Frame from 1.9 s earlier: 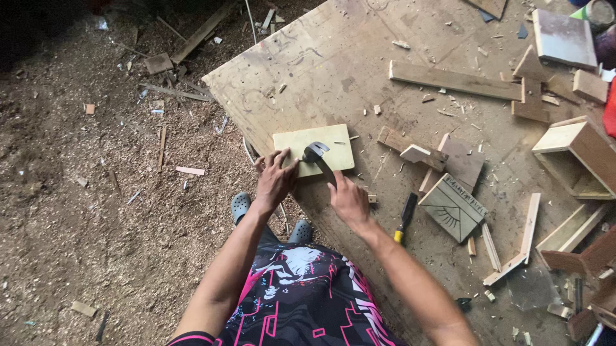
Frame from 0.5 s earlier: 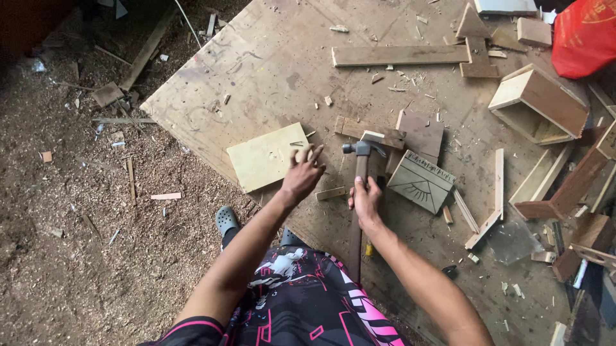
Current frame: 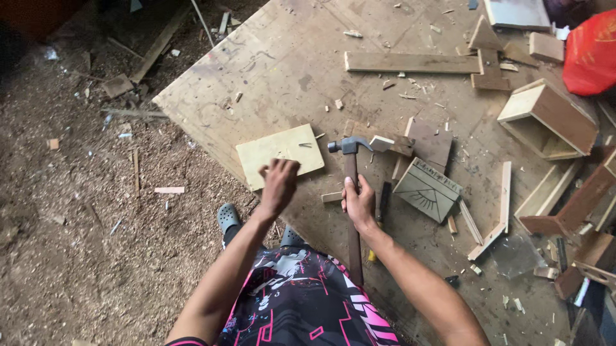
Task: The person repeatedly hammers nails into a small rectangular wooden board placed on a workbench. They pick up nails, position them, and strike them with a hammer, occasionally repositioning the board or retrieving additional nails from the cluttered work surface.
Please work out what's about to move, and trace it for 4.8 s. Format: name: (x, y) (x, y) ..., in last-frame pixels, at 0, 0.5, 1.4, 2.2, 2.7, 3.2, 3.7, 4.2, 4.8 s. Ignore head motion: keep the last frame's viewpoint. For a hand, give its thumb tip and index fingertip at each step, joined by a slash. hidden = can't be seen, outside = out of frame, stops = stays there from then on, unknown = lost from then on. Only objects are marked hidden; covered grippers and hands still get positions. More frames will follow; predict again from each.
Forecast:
claw hammer: (350, 173) (308, 181) (297, 179) (297, 179) (296, 178) (295, 179) (299, 177) (297, 176) (293, 179)
left hand: (293, 169)/(300, 165) (264, 174)/(264, 166) (267, 170)/(269, 176) (266, 172)/(270, 174) (268, 171)/(270, 172) (272, 172)/(271, 172) (270, 172)/(270, 169) (274, 174)/(272, 171) (270, 173)/(270, 176)
right hand: (346, 179)/(346, 185) (308, 189)/(312, 182) (301, 191)/(305, 177) (300, 191)/(304, 176) (301, 191)/(305, 178) (301, 192)/(304, 178) (302, 190)/(306, 176) (302, 191)/(305, 178) (298, 192)/(299, 178)

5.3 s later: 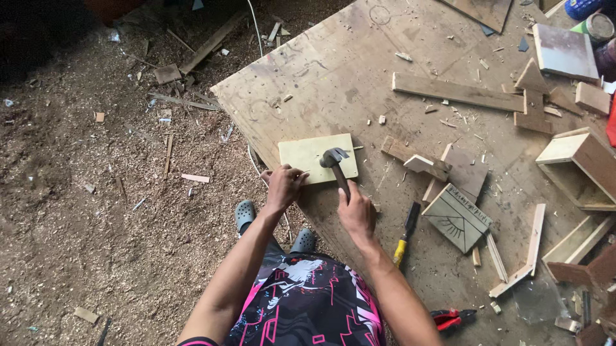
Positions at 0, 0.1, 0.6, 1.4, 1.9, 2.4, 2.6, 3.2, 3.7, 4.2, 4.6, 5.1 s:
claw hammer: (341, 177) (342, 179) (342, 180) (341, 181) (339, 180) (327, 182) (328, 184) (338, 183) (339, 182) (339, 180) (337, 180) (332, 179)
small metal nail: (305, 173) (302, 172) (301, 174) (301, 170) (302, 171) (305, 175) (305, 174) (299, 176) (300, 167) (300, 158) stops
left hand: (304, 176)/(301, 176) (302, 176)/(300, 173) (294, 179)/(293, 175) (298, 176)/(293, 174) (299, 178)/(296, 174) (301, 180)/(297, 176) (301, 179)/(297, 177) (301, 169)/(304, 173) (291, 163)/(293, 164) (297, 170)/(294, 162) (297, 175)/(295, 162) (283, 167)/(299, 149)

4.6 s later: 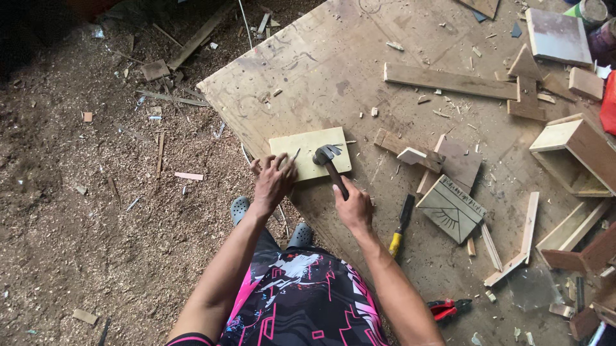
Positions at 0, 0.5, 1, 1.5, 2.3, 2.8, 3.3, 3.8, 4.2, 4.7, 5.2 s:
claw hammer: (335, 175) (330, 174) (336, 175) (335, 174) (324, 173) (321, 173) (320, 173) (317, 173) (321, 173) (318, 172) (317, 169)
left hand: (294, 171)/(292, 158) (280, 164)/(296, 144) (286, 152)/(291, 148) (296, 168)/(296, 161) (297, 173)/(299, 162) (298, 173)/(298, 163) (297, 174)/(298, 163) (296, 175)/(297, 162) (292, 178)/(295, 159) stops
right hand: (335, 185)/(340, 174) (331, 185)/(335, 176) (335, 186)/(337, 179) (334, 185)/(337, 177) (325, 185)/(330, 172) (323, 186)/(328, 173) (323, 185)/(326, 174) (323, 185)/(326, 174) (325, 187)/(330, 174) (322, 185)/(326, 173) (321, 183)/(325, 169)

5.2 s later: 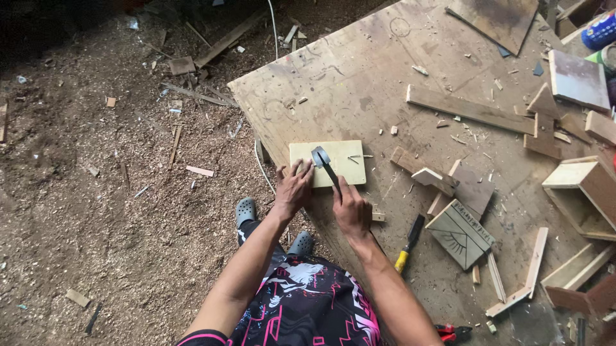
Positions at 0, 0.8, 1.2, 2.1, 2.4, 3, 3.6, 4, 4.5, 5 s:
claw hammer: (331, 174) (330, 174) (331, 176) (375, 200) (365, 197) (358, 196) stops
small metal nail: (353, 160) (353, 160) (353, 160) (353, 160) (353, 160) (353, 160) (353, 160) (353, 160) (325, 154) hidden
left hand: (305, 183)/(311, 164) (305, 183)/(311, 164) (305, 181)/(310, 164) (312, 162)/(312, 159) (333, 140)/(333, 140) (339, 140)/(340, 139) (332, 149)/(343, 145) (326, 134)/(333, 137) (326, 144)/(327, 149) (337, 142)/(351, 140)
right hand: (333, 188)/(339, 175) (332, 190)/(337, 177) (332, 190)/(339, 177) (365, 206)/(380, 204) (354, 201)/(371, 200) (346, 201)/(364, 204) (343, 200)/(362, 202) (346, 199)/(365, 202) stops

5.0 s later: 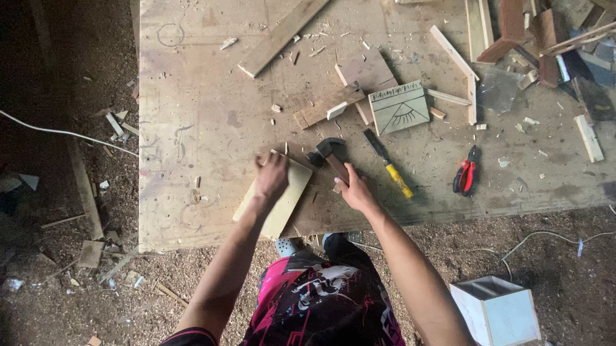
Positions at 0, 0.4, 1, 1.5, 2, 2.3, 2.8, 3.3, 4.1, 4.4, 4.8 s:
claw hammer: (339, 168) (338, 167) (340, 167) (341, 159) (338, 171) (341, 170) (370, 172) (405, 172) (382, 165) (358, 171) (339, 180)
pale rectangular wooden board: (273, 194) (273, 194) (274, 195) (276, 189) (276, 198) (287, 192) stops
left hand: (283, 164)/(287, 150) (284, 162)/(288, 156) (296, 173)/(292, 167) (259, 153)/(256, 148) (279, 174)/(263, 155) (282, 177)/(264, 156) (325, 149)/(324, 141) (325, 129)/(324, 119) (282, 177)/(285, 182) (285, 179)/(283, 178) (278, 197)/(277, 191)
right hand: (337, 180)/(347, 162) (337, 179)/(347, 163) (338, 180)/(348, 163) (342, 173)/(351, 155) (336, 184)/(347, 166) (339, 184)/(349, 168) (363, 184)/(374, 173) (397, 183)/(406, 173) (379, 178)/(381, 170) (359, 185)/(361, 168) (340, 194)/(342, 175)

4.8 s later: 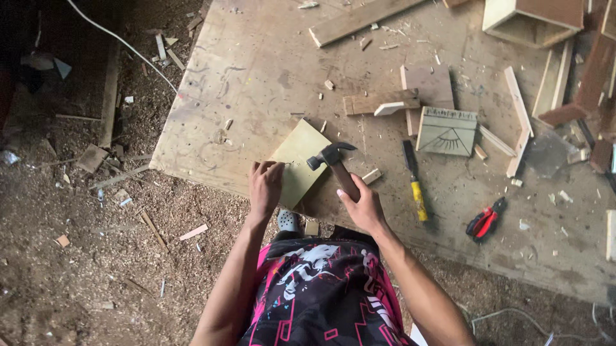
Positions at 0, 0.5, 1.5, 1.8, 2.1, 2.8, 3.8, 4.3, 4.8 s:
claw hammer: (344, 178) (331, 173) (315, 173) (308, 176) stops
left hand: (281, 169)/(282, 164) (283, 179)/(281, 169) (281, 183)/(279, 169) stops
right hand: (340, 191)/(348, 174) (328, 187)/(339, 168) (321, 184)/(321, 168) stops

